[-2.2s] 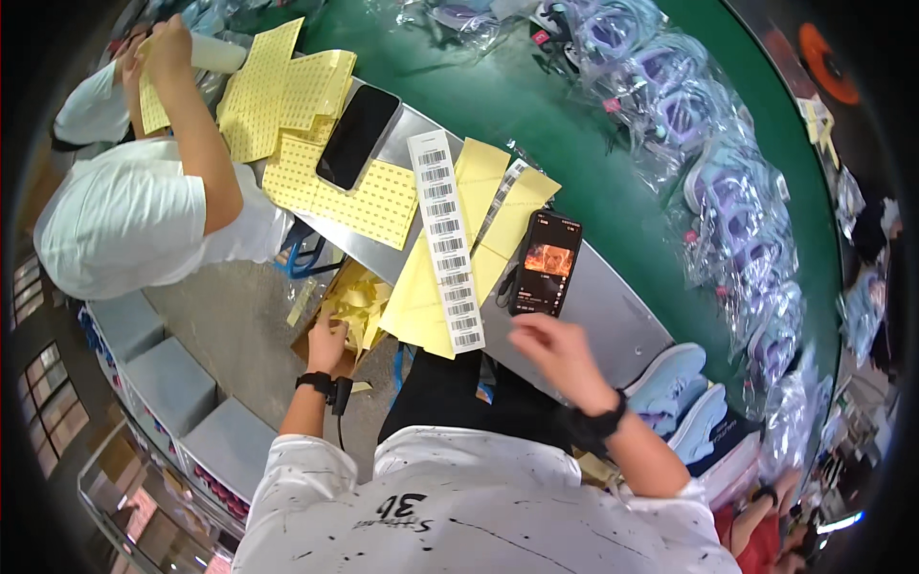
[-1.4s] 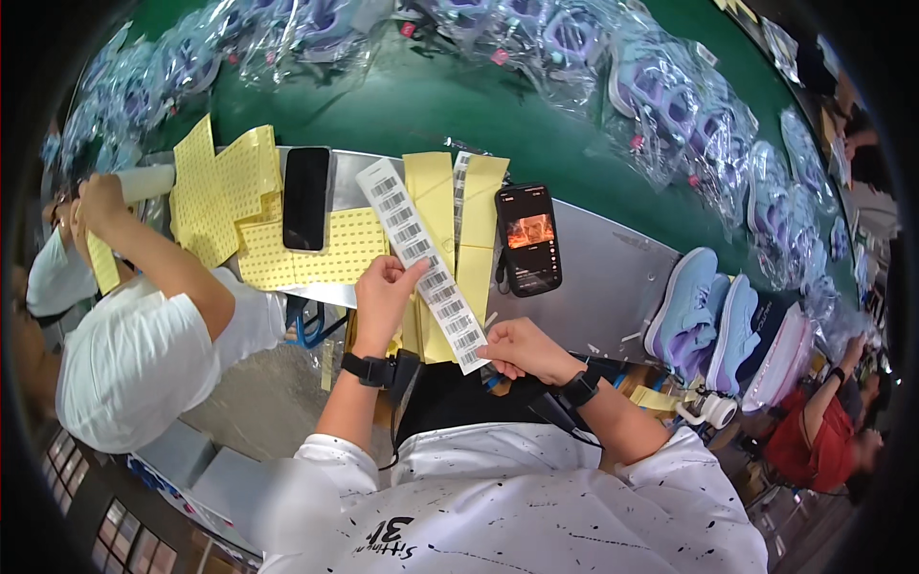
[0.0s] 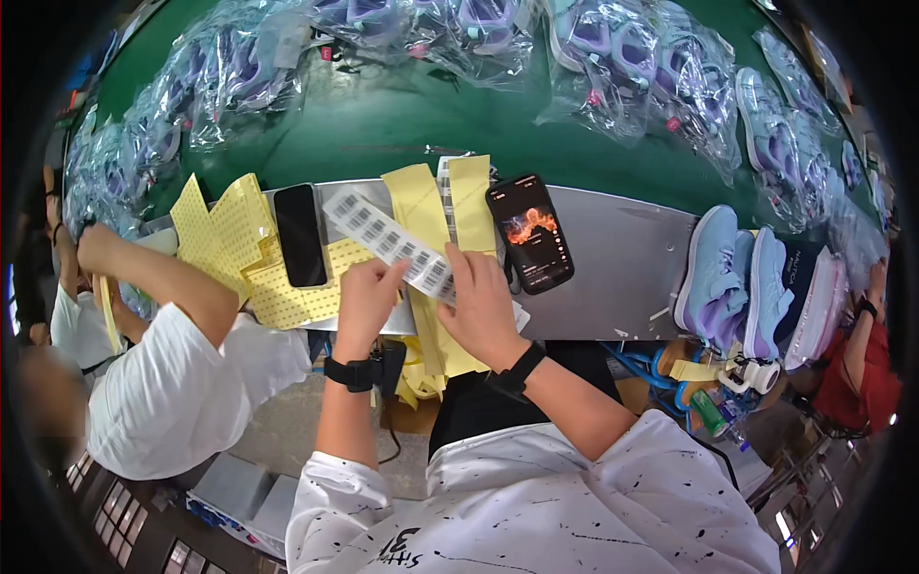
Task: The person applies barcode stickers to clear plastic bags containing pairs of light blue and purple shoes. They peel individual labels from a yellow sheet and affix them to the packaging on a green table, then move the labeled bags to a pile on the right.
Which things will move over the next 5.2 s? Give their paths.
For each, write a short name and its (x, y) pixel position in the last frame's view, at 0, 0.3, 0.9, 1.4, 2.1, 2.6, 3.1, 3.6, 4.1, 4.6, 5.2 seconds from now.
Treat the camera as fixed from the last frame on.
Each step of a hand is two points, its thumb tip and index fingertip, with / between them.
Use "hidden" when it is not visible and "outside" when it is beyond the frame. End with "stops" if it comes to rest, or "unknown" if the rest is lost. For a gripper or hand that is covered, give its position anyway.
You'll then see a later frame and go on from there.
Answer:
barcode label strip with yellow backing: (409, 255) (398, 247) (296, 244) (619, 257) (649, 279) (665, 292) (736, 289) (776, 258) (785, 224) (752, 218) (760, 204)
barcode label strip with yellow backing: hidden hidden hidden (548, 224) (418, 275) (453, 294) stops
barcode label strip with yellow backing: hidden hidden (427, 264) (475, 249) hidden hidden hidden hidden hidden hidden hidden
bagged pair of blue shoes: (783, 151) (783, 151) (783, 151) (783, 151) (783, 151) (783, 151) (783, 151) (783, 151) (783, 151) (720, 103) (696, 87)
white barcode sticker: hidden hidden hidden hidden hidden hidden hidden hidden (799, 205) (792, 118) (776, 59)
left hand: (402, 260)/(394, 285) (388, 248)/(386, 260) (287, 291)/(296, 258) (594, 310)/(596, 306) (386, 268)/(393, 289) (644, 340)/(637, 334) (728, 271)/(729, 257) (756, 248)/(755, 237) (765, 228)/(760, 201) (741, 221)/(728, 194) (743, 206)/(733, 183)
right hand: (448, 298)/(451, 248) (447, 300)/(453, 249) (468, 295)/(475, 255) (632, 223)/(618, 237) (631, 281)/(621, 282) (665, 276)/(654, 279) (728, 296)/(725, 288) (769, 248)/(774, 240) (782, 230)/(790, 224) (737, 123)/(761, 110) (738, 71)/(746, 66)

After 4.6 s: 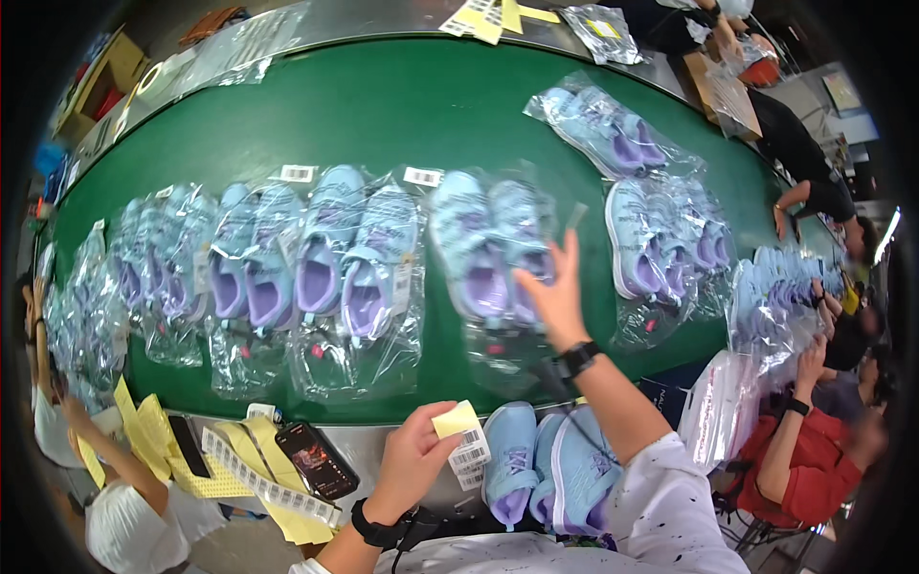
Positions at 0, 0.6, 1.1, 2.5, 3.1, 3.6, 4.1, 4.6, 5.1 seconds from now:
barcode label strip with yellow backing: (464, 442) (491, 417) (499, 404) (522, 400) (573, 406) (579, 381) (585, 391) (574, 384) (582, 378)
bagged pair of blue shoes: (495, 258) (471, 244) (487, 238) stops
bagged pair of blue shoes: (661, 237) (661, 237) (661, 237) (632, 256) (557, 261) (595, 256) stops
white barcode sticker: (546, 272) (581, 146) (549, 162) (560, 167) stops
white barcode sticker: hidden hidden hidden hidden hidden hidden (572, 374) (658, 220) (626, 215)
left hand: (467, 436)/(460, 403) (485, 410)/(482, 379) (492, 392)/(488, 363) (505, 391)/(494, 352) (568, 397)/(566, 370) (575, 373)/(574, 350) (579, 383)/(570, 353) (569, 385)/(552, 345) (577, 382)/(561, 342)
right hand: (520, 276)/(573, 232) (546, 184)/(572, 163) (546, 164)/(548, 164) (649, 290)/(668, 258) (626, 203)/(621, 209) (612, 331)/(611, 320) (599, 365)/(605, 359) (661, 219)/(661, 223) (632, 216)/(635, 215)

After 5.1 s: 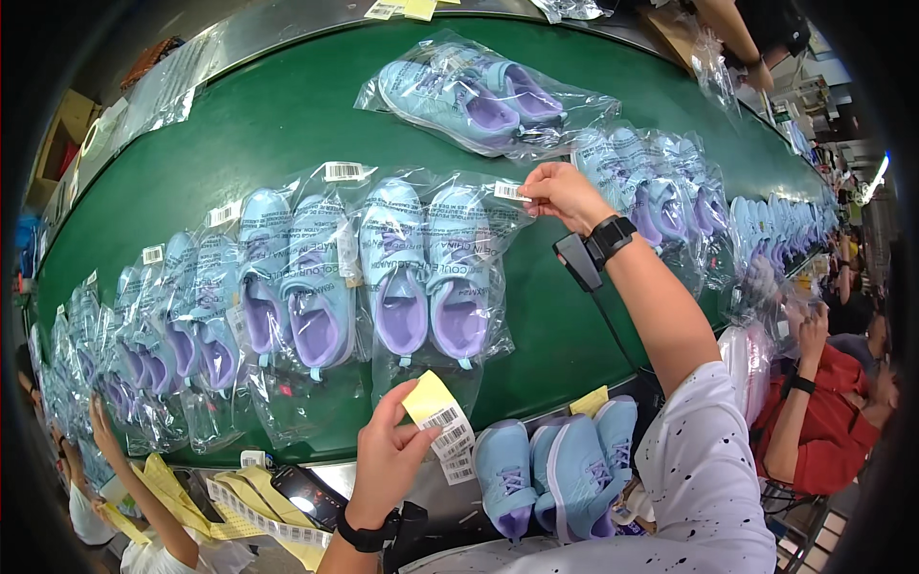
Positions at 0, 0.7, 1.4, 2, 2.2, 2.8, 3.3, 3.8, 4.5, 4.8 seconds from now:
barcode label strip with yellow backing: (444, 425) (467, 429) (508, 435) (536, 417) (535, 408) (503, 380) (508, 378) (504, 373) (511, 374) (515, 378)
bagged pair of blue shoes: (467, 98) (462, 98) (520, 261) (538, 262) (526, 253) stops
white barcode sticker: hidden hidden hidden hidden hidden hidden (541, 363) (564, 180) stops
left hand: (436, 431)/(414, 383) (462, 442)/(440, 394) (498, 450)/(488, 415) (531, 432)/(528, 402) (527, 421)/(526, 395) (492, 380)/(489, 354) (501, 398)/(475, 353) (504, 397)/(480, 357) (513, 397)/(488, 357) (521, 401)/(499, 362)
right hand: (520, 189)/(525, 187) (510, 133)/(505, 107) (559, 298)/(564, 272) (551, 177)/(552, 157) (567, 174)/(570, 172) (551, 296)/(548, 288) (565, 335)/(570, 330) (573, 177)/(576, 179) (580, 174)/(588, 160) (630, 229)/(642, 203)

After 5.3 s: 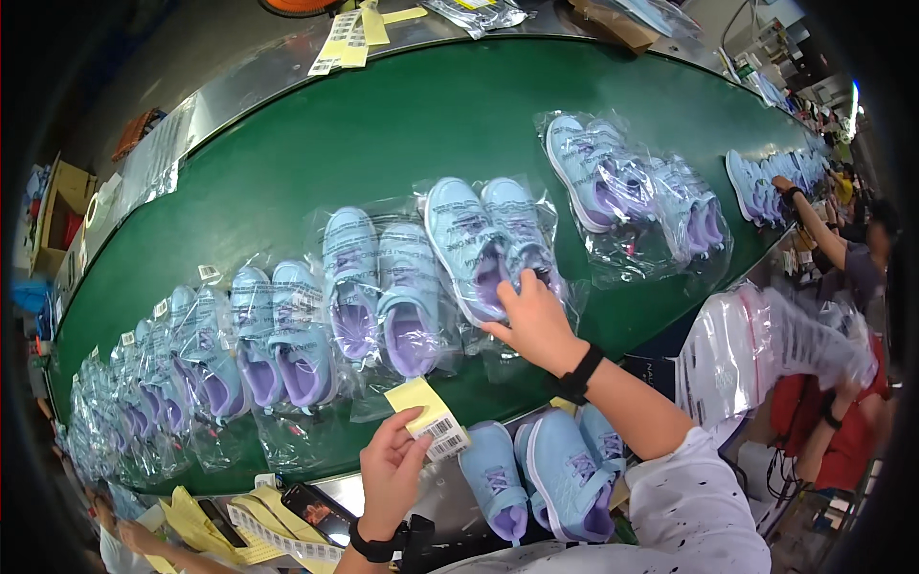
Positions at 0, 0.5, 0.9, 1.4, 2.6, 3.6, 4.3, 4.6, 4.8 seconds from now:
barcode label strip with yellow backing: (428, 418) (448, 403) (458, 392) (468, 391) (456, 370) (487, 366) (499, 362) (519, 360) (532, 351)
bagged pair of blue shoes: (600, 172) (600, 172) (600, 172) (600, 172) (600, 172) (600, 172) (588, 177) (543, 214) (549, 215)
white barcode sticker: hidden (446, 396) (451, 390) (465, 383) (577, 153) (548, 180) (548, 184) hidden hidden
left hand: (426, 438)/(419, 411) (437, 411)/(434, 389) (458, 408)/(439, 371) (467, 401)/(456, 371) (462, 390)/(432, 351) (493, 380)/(464, 346) (513, 380)/(483, 342) (527, 376)/(509, 346) (544, 374)/(533, 348)
right hand: (491, 328)/(507, 297) (470, 394)/(464, 378) (489, 386)/(485, 378) (488, 369)/(486, 355) (564, 196)/(577, 158) (548, 172)/(551, 174) (614, 199)/(617, 169) (593, 214)/(597, 187) (609, 163)/(608, 167)

